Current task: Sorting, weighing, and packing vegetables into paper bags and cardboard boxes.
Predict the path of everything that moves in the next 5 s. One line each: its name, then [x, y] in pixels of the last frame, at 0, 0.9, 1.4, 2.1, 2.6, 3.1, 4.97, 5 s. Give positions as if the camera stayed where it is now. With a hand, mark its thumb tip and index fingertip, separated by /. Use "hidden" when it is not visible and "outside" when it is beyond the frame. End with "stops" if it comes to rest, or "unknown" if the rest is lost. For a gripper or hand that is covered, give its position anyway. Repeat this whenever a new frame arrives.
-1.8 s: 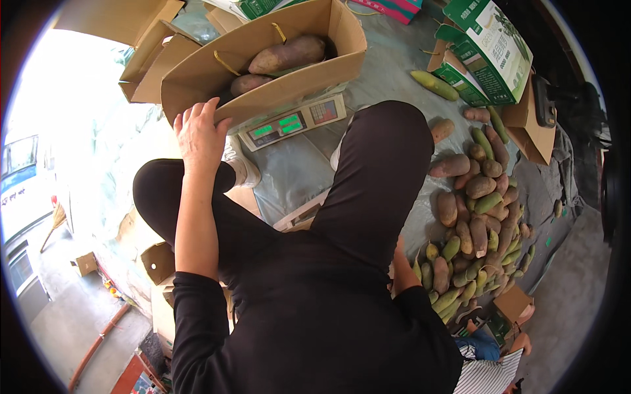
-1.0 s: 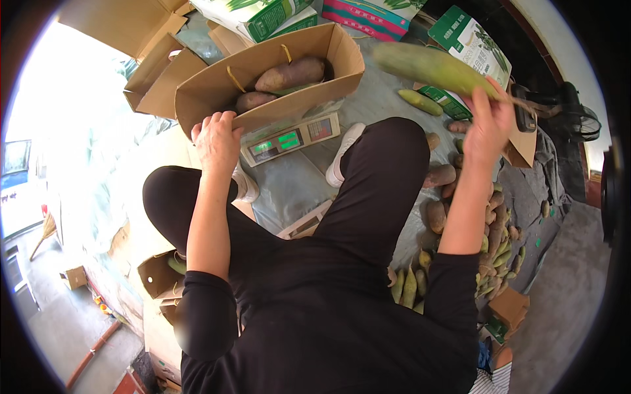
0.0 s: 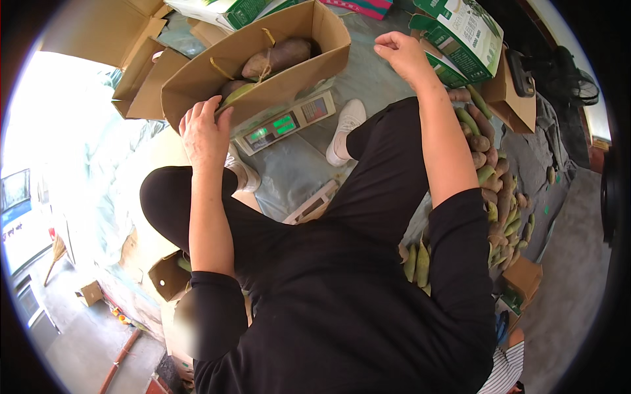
open cardboard box of vegetables with yellow handles: [256, 69] [256, 69] [256, 69] [218, 82] [160, 169] [156, 203] hidden hidden
empty green and white radish box: [461, 34] [461, 34] [461, 34] [461, 34] [461, 34] [461, 34] [474, 18] [474, 18]
left hand: [229, 110]/[220, 98] [195, 97]/[184, 85] [178, 109]/[171, 130] [164, 137]/[165, 142] [142, 210]/[140, 213] [148, 242]/[144, 242] [223, 126]/[222, 110] [222, 126]/[220, 110]
right hand: [378, 47]/[380, 41] [361, 48]/[361, 44] [344, 22]/[358, 18] [298, 15]/[307, 14] [200, 112]/[206, 106] [165, 202]/[173, 190] [408, 17]/[419, 16] [407, 16]/[418, 17]

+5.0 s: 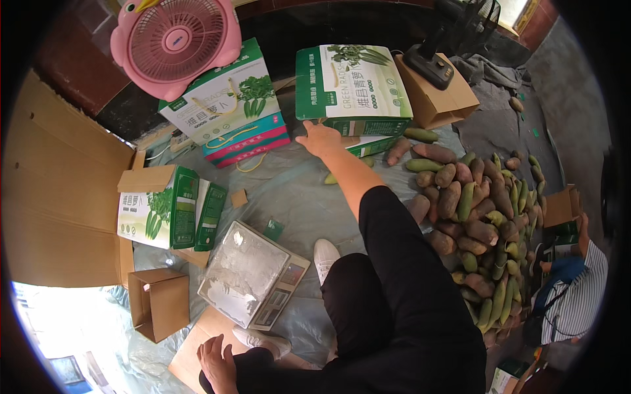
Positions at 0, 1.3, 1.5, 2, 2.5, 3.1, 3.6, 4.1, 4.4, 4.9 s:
empty green and white radish box: [353, 89] [365, 124] [364, 124] [365, 123] [305, 134] [213, 286] [219, 309] [200, 312] [200, 311] [205, 301]
left hand: [231, 348]/[223, 338] [228, 348]/[220, 339] [228, 347]/[220, 337] [229, 348]/[222, 338] [231, 354]/[222, 345] [209, 362]/[186, 351] [237, 337]/[230, 326] [233, 325]/[227, 321] stops
right hand: [303, 138]/[312, 126] [410, 177]/[414, 145] [412, 165]/[412, 137] [435, 135]/[436, 132] [401, 135]/[392, 121] [259, 234]/[260, 222] [256, 238]/[259, 229] [249, 275]/[247, 264] [249, 275]/[246, 270] [283, 239]/[273, 225]

